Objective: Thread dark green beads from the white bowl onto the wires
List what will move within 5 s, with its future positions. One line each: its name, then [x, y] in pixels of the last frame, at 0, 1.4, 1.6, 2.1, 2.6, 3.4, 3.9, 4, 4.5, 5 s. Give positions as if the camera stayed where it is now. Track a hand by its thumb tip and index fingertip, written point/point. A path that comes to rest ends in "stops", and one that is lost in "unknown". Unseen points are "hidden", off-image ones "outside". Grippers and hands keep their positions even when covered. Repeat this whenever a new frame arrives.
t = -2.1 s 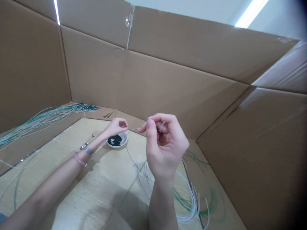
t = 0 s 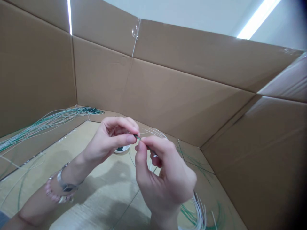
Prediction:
green and white wire pair: [136, 195] [142, 182] [142, 187] [141, 193] [141, 192] [139, 184] [140, 185] [137, 178] [137, 178] [129, 162]
dark green bead: [135, 136] [131, 134] [131, 135] [132, 137] [132, 136] [131, 135] [134, 135] [133, 135] [132, 131] [130, 152]
left hand: [138, 139]/[137, 132] [128, 134]/[131, 131] [130, 136]/[130, 133] [130, 137]/[130, 135] [131, 138]/[130, 134] [131, 139]/[132, 130] [128, 140]/[132, 127] [129, 141]/[132, 128] [131, 129]/[132, 130] [114, 109]/[113, 111]
right hand: [143, 141]/[140, 142] [151, 137]/[145, 131] [146, 138]/[142, 136] [145, 138]/[138, 137] [143, 138]/[138, 137] [144, 139]/[139, 134] [140, 140]/[148, 126] [141, 139]/[143, 128] [133, 136]/[131, 129] [136, 154]/[132, 145]

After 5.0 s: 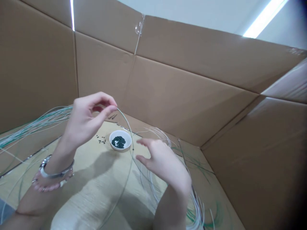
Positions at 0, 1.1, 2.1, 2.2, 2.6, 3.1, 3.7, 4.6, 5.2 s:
green and white wire pair: [132, 160] [137, 174] [141, 188] [141, 196] [141, 198] [141, 198] [143, 200] [137, 187] [143, 196]
dark green bead: [133, 149] [142, 163] hidden hidden hidden hidden hidden hidden hidden
dark green bead: hidden hidden hidden hidden [134, 130] [139, 134] [139, 135] [134, 133] [134, 139]
left hand: [118, 107]/[117, 108] [101, 135]/[100, 134] [129, 111]/[129, 115] [128, 114]/[130, 118] [135, 131]/[133, 127] [145, 137]/[140, 130] [139, 138]/[143, 133] [131, 135]/[128, 125] [130, 137]/[134, 137]
right hand: [138, 152]/[135, 143] [136, 120]/[135, 124] [145, 138]/[145, 139] [145, 142]/[148, 143] [145, 140]/[144, 141] [145, 139]/[143, 142] [146, 138]/[142, 143] [144, 139]/[140, 141] [140, 142]/[133, 143]

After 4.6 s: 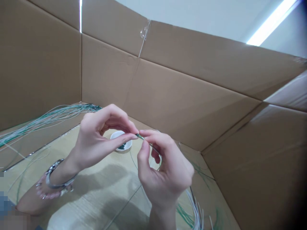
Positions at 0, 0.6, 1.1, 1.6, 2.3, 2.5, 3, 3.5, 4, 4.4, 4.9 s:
green and white wire pair: [139, 188] [145, 197] [149, 186] [142, 172] [137, 179] [136, 180] [137, 181] [143, 182] [142, 199] [141, 200] [142, 206]
dark green bead: hidden hidden [153, 179] [147, 175] [141, 171] [140, 172] [142, 173] [147, 174] hidden hidden hidden
dark green bead: [137, 135] [137, 140] [138, 138] [140, 151] [142, 169] [141, 170] [143, 171] [148, 172] hidden hidden hidden
dark green bead: hidden hidden hidden hidden hidden hidden hidden hidden [132, 130] [135, 138] [134, 140]
left hand: [134, 137]/[131, 127] [133, 138]/[136, 139] [134, 138]/[135, 135] [118, 115]/[114, 110] [105, 133]/[103, 132] [104, 136]/[102, 135] [104, 136]/[102, 134] [116, 118]/[115, 119] [136, 132]/[131, 126] [137, 143]/[138, 134] [138, 143]/[135, 137]
right hand: [146, 141]/[143, 143] [142, 144]/[136, 144] [141, 141]/[138, 139] [147, 155]/[144, 156] [142, 125]/[141, 131] [147, 125]/[142, 131] [145, 125]/[141, 130] [145, 127]/[144, 131] [147, 142]/[148, 143] [145, 143]/[143, 144] [146, 144]/[144, 146]

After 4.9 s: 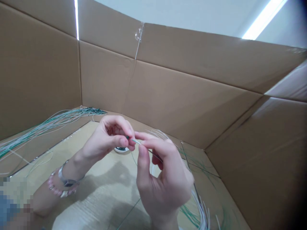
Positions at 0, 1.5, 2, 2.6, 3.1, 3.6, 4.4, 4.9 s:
green and white wire pair: [138, 201] [137, 201] [136, 198] [138, 204] [140, 210] [144, 215] [148, 204] [148, 204]
dark green bead: hidden hidden hidden [141, 200] [141, 207] [146, 211] stops
dark green bead: hidden hidden hidden [142, 198] [142, 205] [147, 210] stops
dark green bead: [129, 138] [133, 140] [134, 141] [136, 137] [137, 139] [137, 140] stops
left hand: [132, 141]/[129, 135] [136, 139]/[134, 138] [139, 143]/[136, 139] [137, 133]/[139, 134] [138, 137]/[140, 136] [136, 138]/[140, 138] [138, 140]/[142, 141] [139, 141]/[143, 141]
right hand: [142, 142]/[139, 144] [141, 142]/[139, 144] [139, 141]/[138, 144] [142, 140]/[139, 141] [144, 141]/[140, 143] [146, 142]/[142, 145] stops

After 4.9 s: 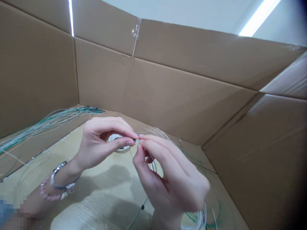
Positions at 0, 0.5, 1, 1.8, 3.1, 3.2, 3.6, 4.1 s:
green and white wire pair: [145, 202] [145, 201] [145, 201] [137, 174] [130, 177] [130, 176] [129, 180] [126, 180]
dark green bead: [142, 208] [142, 208] [142, 209] [134, 189] [133, 170] [132, 170] [131, 174] [129, 175]
dark green bead: [143, 206] [143, 206] [142, 207] [134, 187] [134, 168] [133, 168] [132, 173] [130, 173]
dark green bead: [135, 140] [135, 140] [135, 141] [133, 128] [135, 167] [134, 167] [132, 171] [131, 172]
left hand: [136, 139]/[140, 139] [135, 139]/[140, 139] [136, 140]/[139, 142] [131, 130]/[137, 133] [102, 136]/[100, 135] [102, 138]/[101, 137] [106, 138]/[104, 137] [131, 123]/[129, 120]
right hand: [146, 140]/[139, 147] [146, 141]/[137, 147] [148, 139]/[139, 149] [133, 132]/[131, 131] [132, 119]/[132, 125] [131, 119]/[132, 125] [128, 122]/[128, 128] [140, 134]/[140, 133]

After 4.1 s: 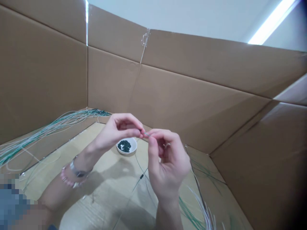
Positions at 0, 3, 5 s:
green and white wire pair: [138, 183] [160, 173] [144, 194]
left hand: [141, 128]/[138, 126] [153, 136]/[151, 143] [149, 138]/[147, 139]
right hand: [150, 139]/[151, 139] [149, 146]/[149, 146] [152, 145]/[145, 145]

